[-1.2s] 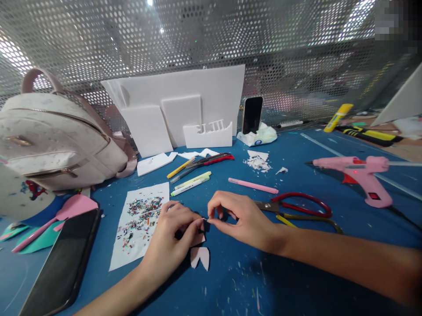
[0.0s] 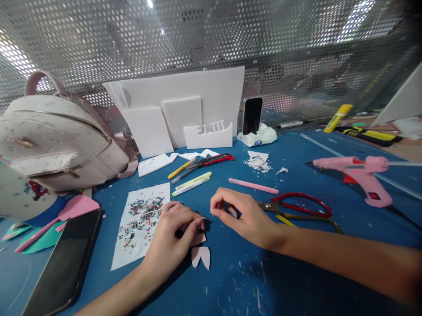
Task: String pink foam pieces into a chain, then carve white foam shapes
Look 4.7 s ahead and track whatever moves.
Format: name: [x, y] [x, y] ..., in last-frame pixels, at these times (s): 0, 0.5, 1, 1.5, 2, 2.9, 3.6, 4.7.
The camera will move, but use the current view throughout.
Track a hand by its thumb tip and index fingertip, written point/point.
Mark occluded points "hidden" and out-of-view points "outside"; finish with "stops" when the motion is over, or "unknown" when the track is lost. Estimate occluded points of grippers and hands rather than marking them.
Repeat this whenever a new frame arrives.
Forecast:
right hand: [212, 210]/[214, 214] [210, 207]/[214, 215] [211, 206]/[210, 213] [214, 207]/[212, 214] [215, 207]/[210, 211] [215, 208]/[209, 212] [253, 165]/[250, 168] [265, 154]/[258, 157]

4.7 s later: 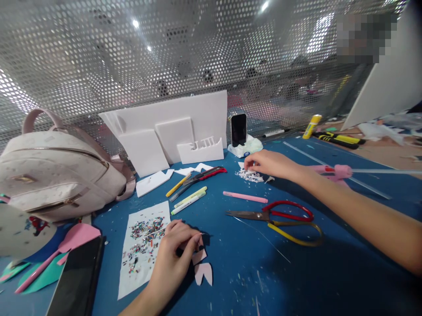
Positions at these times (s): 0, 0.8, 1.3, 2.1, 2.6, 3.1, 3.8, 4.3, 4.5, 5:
small white foam piece: hidden hidden [235, 179] [208, 231] [205, 234] [205, 236] stops
right hand: [252, 167]/[247, 170] [253, 176]/[250, 179] [242, 181]/[240, 183] [207, 230]/[211, 230] [207, 235]/[213, 237] [207, 236]/[212, 239] [207, 236]/[212, 238] stops

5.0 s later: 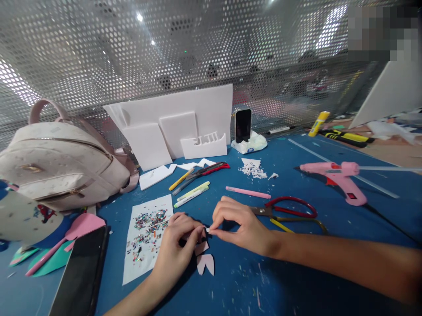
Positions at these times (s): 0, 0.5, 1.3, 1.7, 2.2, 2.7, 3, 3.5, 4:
right hand: [210, 231]/[214, 232] [209, 231]/[215, 232] [210, 226]/[214, 225] [209, 223]/[213, 224] [208, 225]/[212, 225] [209, 230]/[214, 230] [210, 230]/[215, 230] [209, 225]/[213, 226] [210, 229]/[215, 229]

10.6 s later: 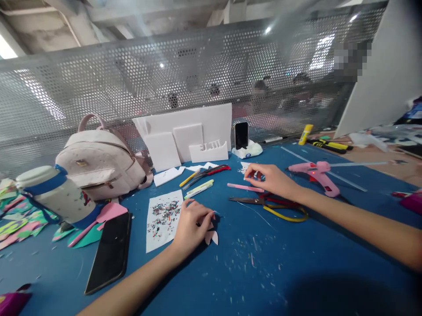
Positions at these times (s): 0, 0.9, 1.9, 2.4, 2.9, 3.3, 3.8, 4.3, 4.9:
left hand: [212, 211]/[215, 221] [218, 220]/[218, 229] [222, 229]/[220, 221] [223, 229]/[221, 220] [224, 228]/[222, 221] [222, 217]/[220, 230] [222, 210]/[223, 223] [224, 213]/[228, 224] [225, 213]/[228, 225]
right hand: [245, 178]/[246, 180] [229, 223]/[229, 226] [227, 228]/[224, 228] [225, 228]/[224, 228] [229, 223]/[228, 226] [229, 212]/[228, 213] [231, 208]/[229, 209] [232, 209]/[231, 211] [230, 211]/[230, 213]

